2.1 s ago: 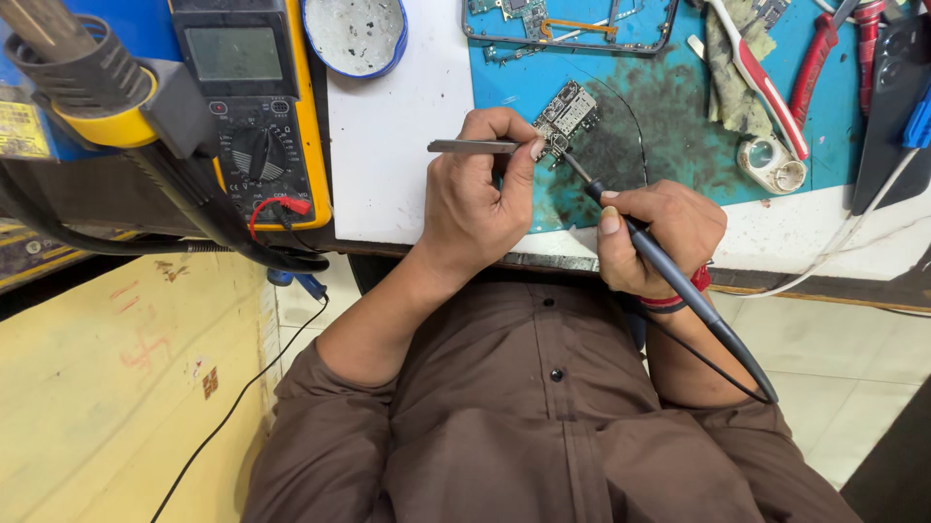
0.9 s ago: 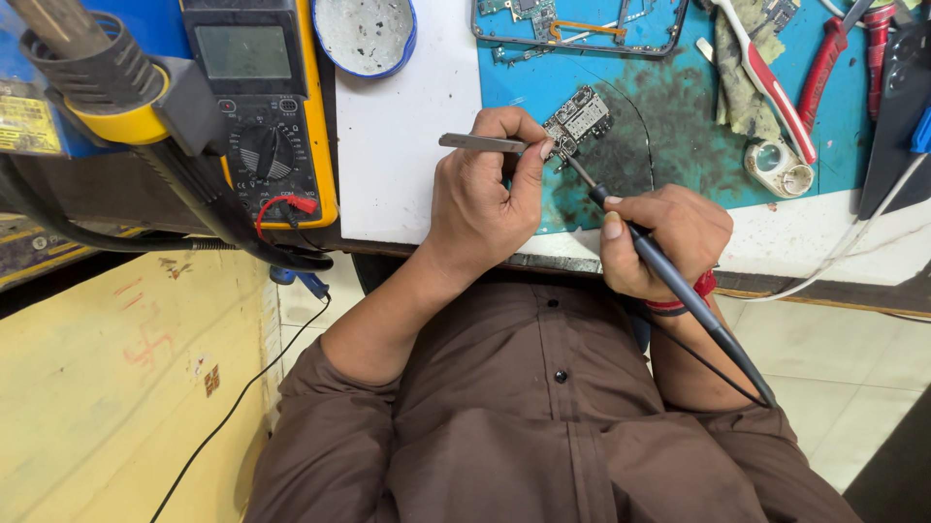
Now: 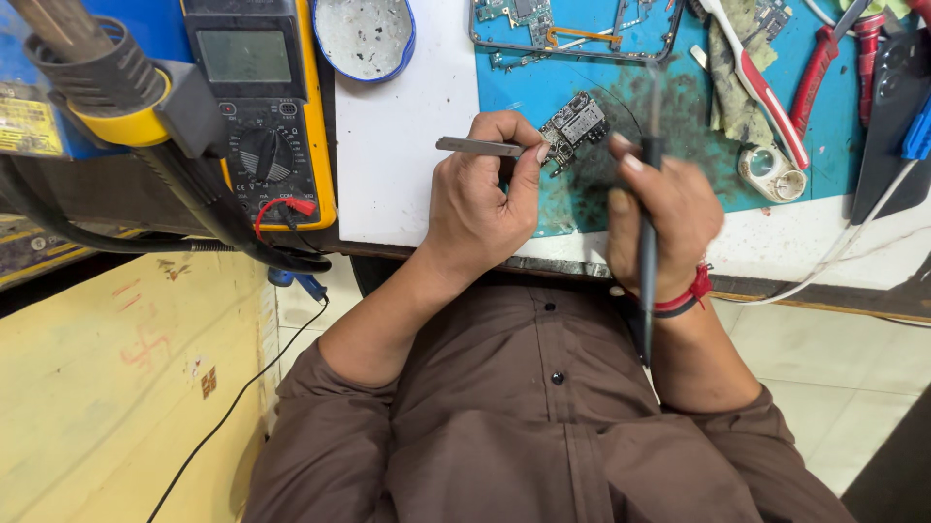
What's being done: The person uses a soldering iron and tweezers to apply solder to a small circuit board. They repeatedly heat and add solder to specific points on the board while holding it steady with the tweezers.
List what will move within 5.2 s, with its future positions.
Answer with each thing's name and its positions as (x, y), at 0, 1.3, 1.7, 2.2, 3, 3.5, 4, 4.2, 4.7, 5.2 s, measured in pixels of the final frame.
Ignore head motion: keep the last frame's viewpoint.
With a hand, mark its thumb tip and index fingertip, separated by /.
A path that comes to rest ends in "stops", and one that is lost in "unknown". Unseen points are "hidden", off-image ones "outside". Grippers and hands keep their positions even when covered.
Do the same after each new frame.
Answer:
grey soldering iron: (649, 218) (657, 239) (659, 243) (658, 243) (664, 244) (592, 198) (641, 199) (664, 243) stops
metal tweezers: (493, 148) (480, 145) (486, 145) (485, 146) (485, 144) (484, 144) (470, 145) (476, 142) stops
small circuit board: (570, 131) (555, 149) stops
left hand: (541, 146)/(528, 143) (529, 137)/(519, 133) (535, 140)/(522, 134) (535, 141)/(523, 136) (534, 139)/(524, 136) (534, 140)/(523, 134) (527, 137)/(515, 127) (526, 140)/(514, 131) stops
right hand: (616, 185)/(627, 161) (596, 195)/(613, 184) (599, 193)/(614, 185) (598, 192)/(611, 186) (607, 192)/(616, 189) (549, 194)/(570, 128) (607, 167)/(651, 131) (618, 195)/(631, 186) (609, 199)/(618, 199) (612, 195)/(625, 198)

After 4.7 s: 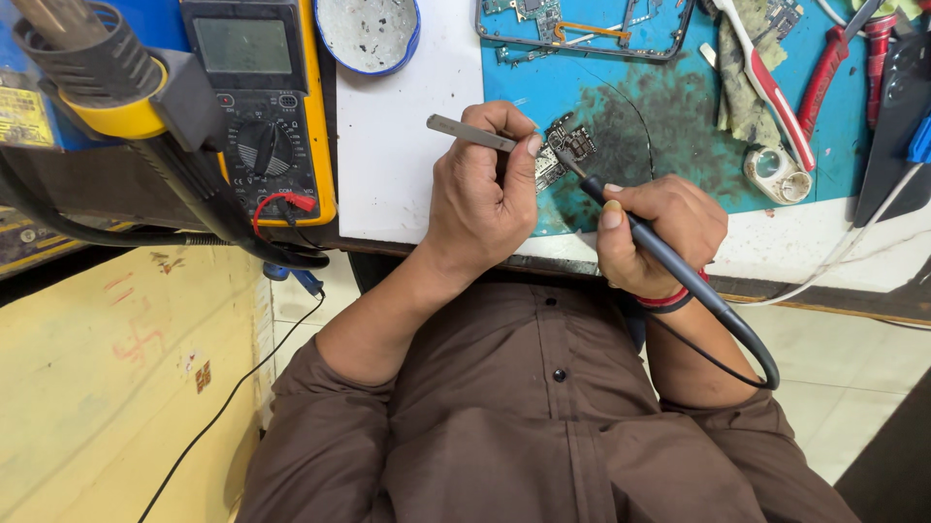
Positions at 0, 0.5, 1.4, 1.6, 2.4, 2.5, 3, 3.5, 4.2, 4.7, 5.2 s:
grey soldering iron: (659, 250) (664, 250) (620, 197) (618, 219) (667, 246) (667, 244) (663, 244) (665, 246) (668, 248) (641, 219) (600, 198)
right hand: (612, 198)/(622, 198) (616, 195)/(629, 197) (594, 174)/(607, 143) (588, 174)/(593, 149) (612, 193)/(619, 187) (607, 192)/(616, 186) (606, 193)/(615, 185) (608, 191)/(617, 188) (611, 193)/(619, 192) (600, 171)/(606, 145) (549, 183)/(594, 138)

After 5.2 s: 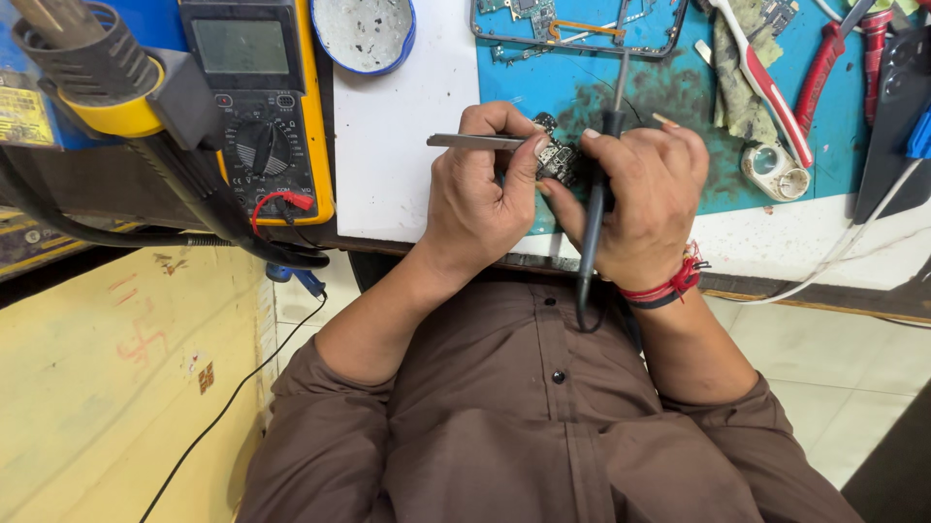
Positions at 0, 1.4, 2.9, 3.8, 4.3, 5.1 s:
grey soldering iron: (598, 196) (687, 246) stops
right hand: (547, 182)/(591, 136) (624, 193)/(628, 193) (625, 192)/(627, 193) (625, 190)/(627, 191) stops

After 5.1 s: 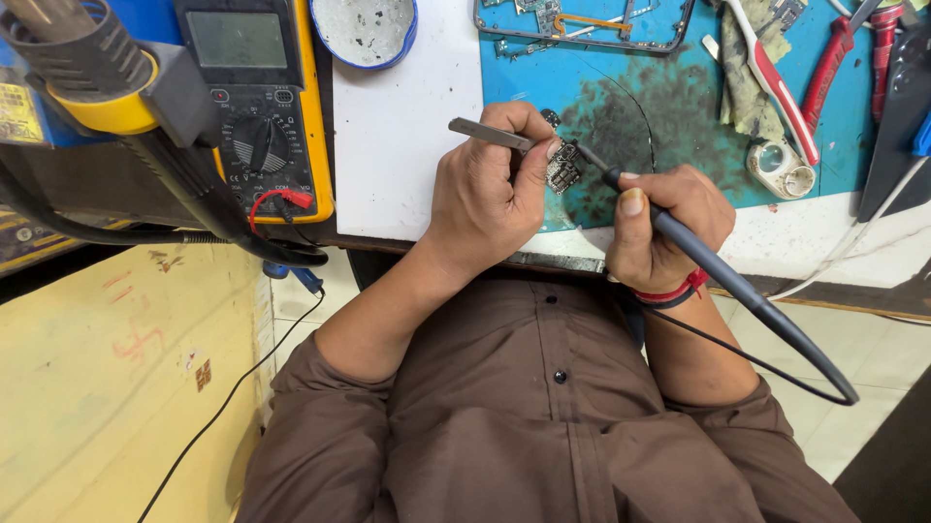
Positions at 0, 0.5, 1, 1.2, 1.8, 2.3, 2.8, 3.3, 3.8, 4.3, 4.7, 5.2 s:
grey soldering iron: (689, 243) (687, 243) (638, 217) (612, 225) (616, 220) (685, 221) (677, 259) stops
metal tweezers: (502, 138) (502, 136) (495, 137) (481, 140) (454, 153) (465, 157) (497, 160) stops
small circuit board: (561, 155) (561, 155) (561, 153) (549, 157) (542, 140) (554, 143) stops
left hand: (554, 141)/(534, 132) (555, 141)/(532, 132) (551, 135)/(534, 130) (541, 133)/(527, 117) (518, 142)/(503, 121) (529, 153)/(512, 140) (548, 159)/(536, 150) stops
right hand: (634, 183)/(636, 184) (628, 186)/(631, 188) (608, 156)/(615, 135) (580, 170)/(587, 154) (591, 162)/(598, 139) (639, 169)/(655, 150) (617, 209)/(630, 209) stops

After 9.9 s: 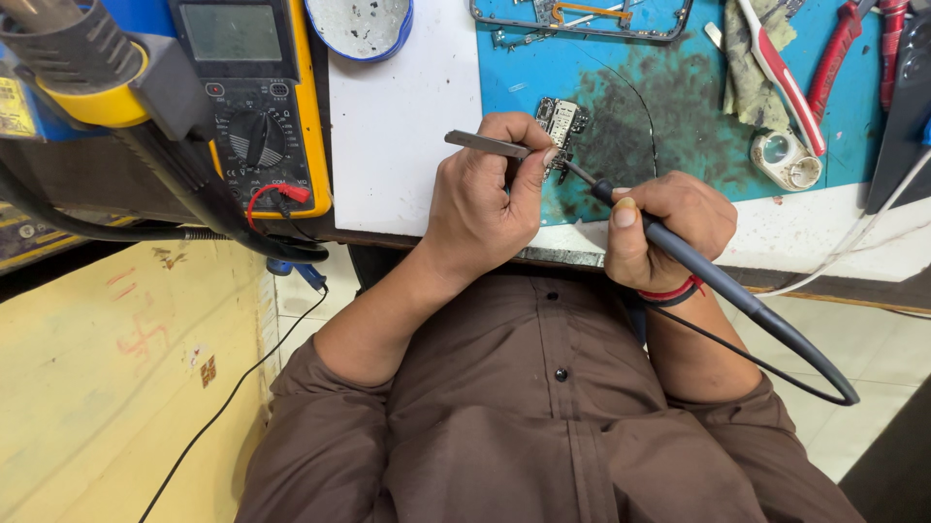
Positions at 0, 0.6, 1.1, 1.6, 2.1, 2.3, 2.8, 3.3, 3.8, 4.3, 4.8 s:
grey soldering iron: (678, 250) (681, 248) (686, 247) (692, 247) (689, 247) (695, 242) (705, 236) (703, 234) (702, 235) (701, 235) (698, 242)
metal tweezers: (499, 147) (499, 146) (500, 145) (498, 146) (497, 146) (497, 146) (497, 145) (497, 145) (497, 143) (491, 135) (489, 128)
left hand: (554, 150)/(535, 144) (551, 149)/(535, 142) (552, 150)/(534, 140) (551, 151)/(535, 143) (549, 151)/(533, 143) (551, 151)/(536, 144) (549, 148)/(536, 141) (550, 149)/(534, 142) (550, 149)/(535, 142) (543, 140)/(532, 134) (541, 131)/(531, 128)
right hand: (622, 195)/(635, 203) (621, 194)/(636, 201) (623, 194)/(637, 201) (626, 195)/(637, 202) (624, 193)/(638, 200) (629, 191)/(637, 198) (641, 185)/(647, 194) (638, 182)/(641, 191) (636, 184)/(639, 193) (645, 178)/(647, 176) (623, 197)/(635, 206)

